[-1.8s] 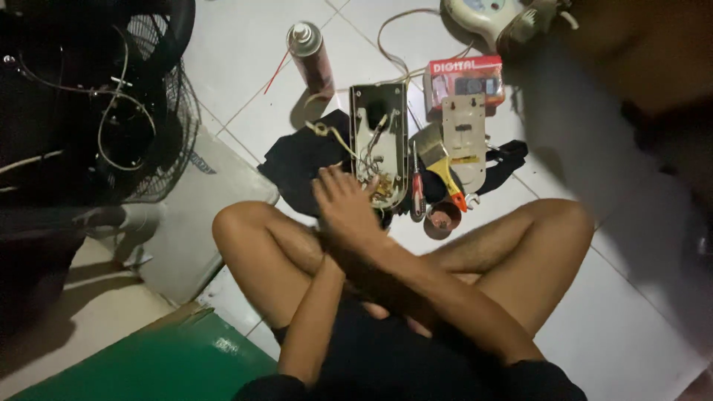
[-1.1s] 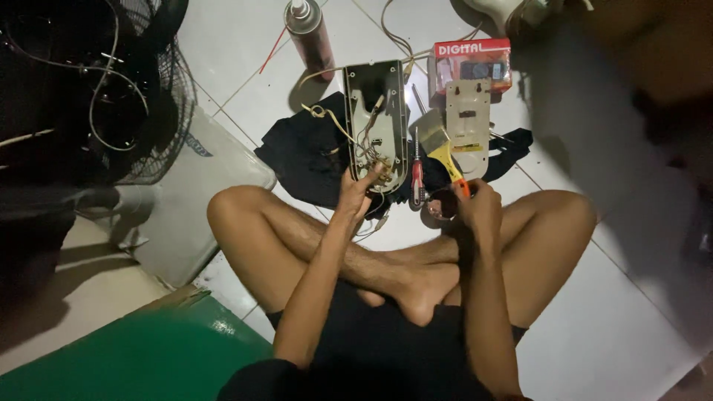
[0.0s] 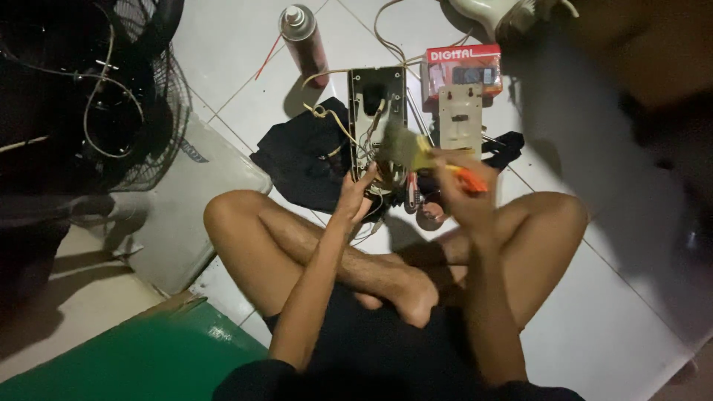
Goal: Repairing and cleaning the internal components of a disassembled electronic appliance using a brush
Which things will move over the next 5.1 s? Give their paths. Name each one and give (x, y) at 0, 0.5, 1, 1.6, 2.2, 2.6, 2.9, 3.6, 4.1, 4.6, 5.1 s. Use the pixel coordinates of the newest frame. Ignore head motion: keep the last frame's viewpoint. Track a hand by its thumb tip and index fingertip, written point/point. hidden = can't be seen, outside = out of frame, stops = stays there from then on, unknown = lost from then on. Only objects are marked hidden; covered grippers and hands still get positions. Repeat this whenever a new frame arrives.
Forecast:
yellow and orange paintbrush: (428, 157) (405, 171) (464, 176) (434, 183) (418, 187) (427, 177) (481, 167) (410, 175) (398, 173) (398, 151) (390, 163)
left hand: (374, 166)/(372, 161) (379, 168)/(372, 155) (371, 165)/(370, 158) (370, 161)/(370, 155) (370, 164)/(365, 155) (366, 166)/(367, 156) (357, 158)/(365, 153) (348, 154)/(375, 150) (342, 154)/(373, 148) stops
right hand: (437, 166)/(434, 158) (407, 182)/(404, 178) (479, 181)/(471, 172) (446, 191)/(439, 185) (424, 191)/(416, 185) (441, 181)/(439, 181) (501, 167)/(494, 163) (417, 175)/(412, 173) (406, 170)/(401, 171) (404, 154)/(401, 150) (398, 160)/(398, 168)

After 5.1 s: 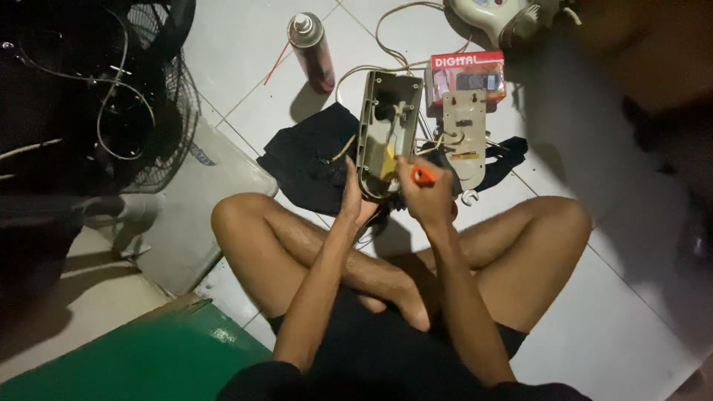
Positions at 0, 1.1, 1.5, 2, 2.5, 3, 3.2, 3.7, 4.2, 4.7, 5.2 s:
yellow and orange paintbrush: (394, 164) (427, 186) (430, 185) (417, 176) (401, 179) (393, 188) (407, 197) (439, 168) (427, 153) (445, 160) (400, 178)
left hand: (347, 151)/(377, 147) (350, 151)/(374, 152) (352, 151)/(375, 149) (355, 148)/(373, 153) (360, 139)/(367, 150) (366, 143)/(367, 144) (350, 142)/(359, 144) (348, 151)/(376, 146) (350, 150)/(377, 145) (345, 151)/(375, 145) (345, 152)/(372, 149)
right hand: (402, 161)/(402, 169) (437, 195)/(432, 187) (445, 177)/(443, 183) (426, 180)/(422, 178) (406, 190)/(401, 185) (396, 196)/(394, 195) (416, 199)/(414, 199) (453, 163)/(453, 171) (428, 158)/(425, 157) (452, 166)/(447, 163) (408, 179)/(403, 178)

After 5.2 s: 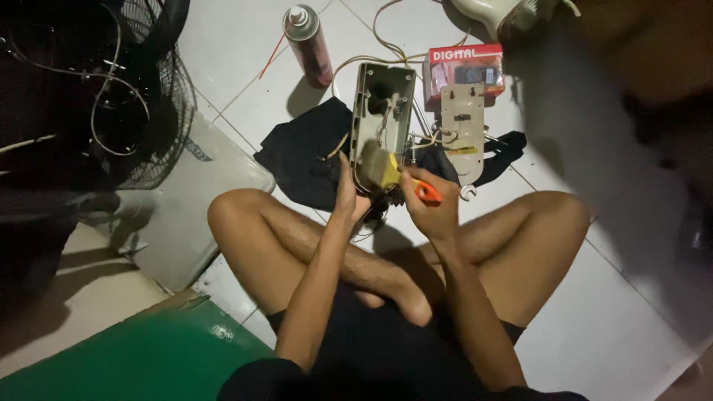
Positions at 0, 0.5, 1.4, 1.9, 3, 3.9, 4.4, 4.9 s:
cream plastic fan base housing with wiring: (382, 127) (379, 129) (388, 127) (385, 127) (390, 124) (391, 116) (401, 122) (382, 124)
yellow and orange paintbrush: (397, 175) (406, 184) (400, 190) (401, 188) (464, 173) (463, 175) (466, 172) (470, 171)
left hand: (342, 150)/(368, 147) (337, 151)/(366, 146) (360, 135)/(360, 155) (361, 140)/(363, 149) (377, 166)/(377, 152) (399, 161)/(377, 133) (371, 161)/(381, 149) (342, 149)/(381, 142)
right hand: (405, 176)/(400, 175) (419, 197)/(412, 188) (418, 207)/(406, 195) (418, 202)/(407, 189) (469, 178)/(467, 168) (468, 180)/(467, 170) (471, 177)/(470, 168) (478, 168)/(478, 163)

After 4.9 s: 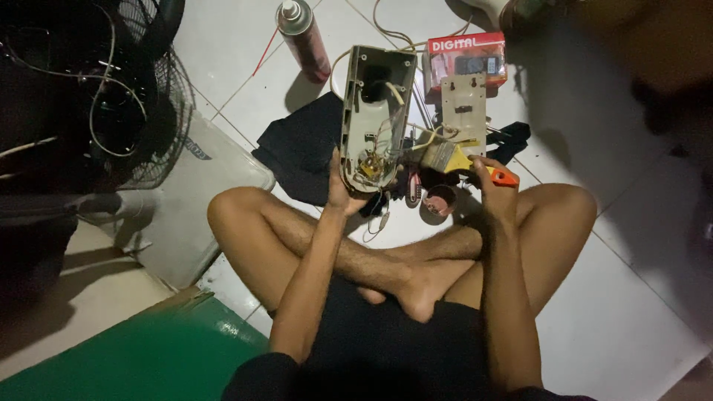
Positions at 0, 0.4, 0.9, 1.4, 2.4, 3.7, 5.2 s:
cream plastic fan base housing with wiring: (375, 118) (370, 114) (369, 118) (385, 120) (381, 117) (387, 123) (393, 120)
yellow and orange paintbrush: (465, 164) (444, 159) (439, 163) (431, 170) stops
left hand: (336, 145)/(375, 137) (335, 141)/(364, 130) (332, 145)/(364, 132) (345, 146)/(373, 141) (347, 146)/(369, 136) (347, 148)/(382, 143) (355, 151)/(381, 146)
right hand: (475, 162)/(474, 157) (472, 156)/(471, 157) (462, 177)/(468, 173) (387, 180)/(383, 162) (372, 204)/(365, 201) (388, 168)/(387, 155) (389, 176)/(390, 151)

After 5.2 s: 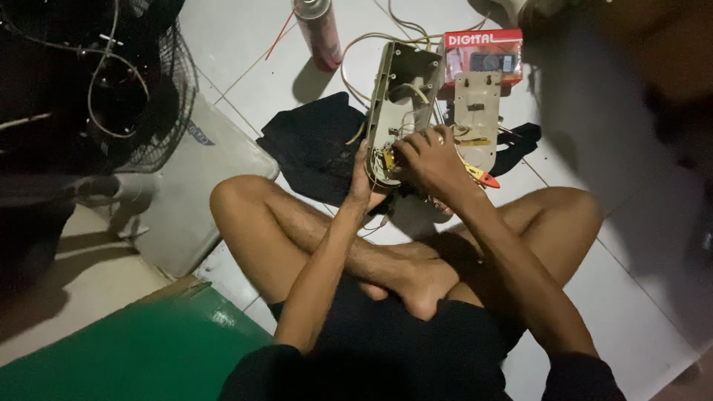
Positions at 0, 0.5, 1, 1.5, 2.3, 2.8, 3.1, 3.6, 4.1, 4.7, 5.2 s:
cream plastic fan base housing with wiring: (401, 114) (404, 117) (403, 116) (401, 114) (399, 117) (392, 118) (391, 120) (390, 125) (380, 125) (395, 121) (392, 115)
left hand: (361, 144)/(387, 140) (367, 145)/(394, 144) (365, 145)/(394, 144) (365, 153)/(391, 151) (368, 152)/(390, 147) (365, 156)/(384, 149) (361, 150)/(386, 149) (395, 173)/(383, 160) (361, 156)/(353, 150) (368, 156)/(361, 144) (364, 156)/(362, 147)
right hand: (396, 170)/(398, 145) (398, 178)/(390, 144) (394, 176)/(396, 144) (391, 181)/(395, 144) (406, 176)/(417, 155) (411, 179)/(416, 170) (405, 185)/(413, 176) (399, 186)/(403, 173) (471, 168)/(475, 154) (373, 173)/(404, 157) (383, 173)/(394, 158)

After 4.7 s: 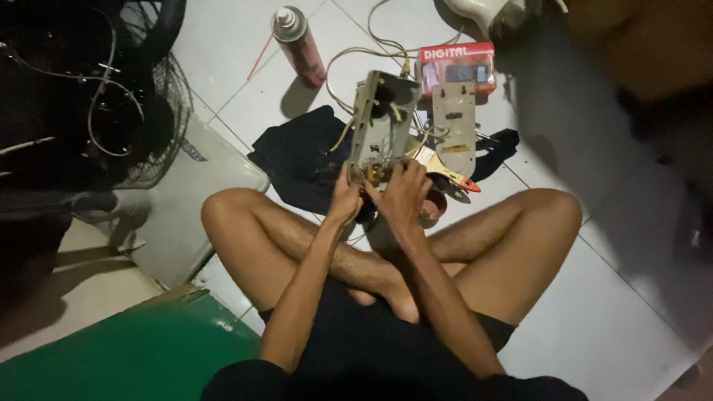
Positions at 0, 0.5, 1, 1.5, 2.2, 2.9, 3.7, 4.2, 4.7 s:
cream plastic fan base housing with wiring: (384, 129) (381, 123) (381, 125) (384, 130) (384, 133) (386, 129) (375, 127) (393, 128) (411, 145)
left hand: (360, 164)/(354, 153) (355, 165)/(354, 155) (374, 170)/(360, 154) (376, 179)/(363, 162) (372, 173)/(364, 159) (375, 184)/(366, 161) (362, 182)/(355, 156) (361, 192)/(366, 159) (376, 196)/(386, 174)
right hand: (364, 181)/(394, 165) (375, 181)/(384, 166) (378, 178)/(384, 165) (376, 147)/(383, 135) (396, 165)/(398, 162) (401, 135)/(411, 130) (411, 156)/(416, 143) (412, 155)/(410, 143) (426, 152)/(428, 137)

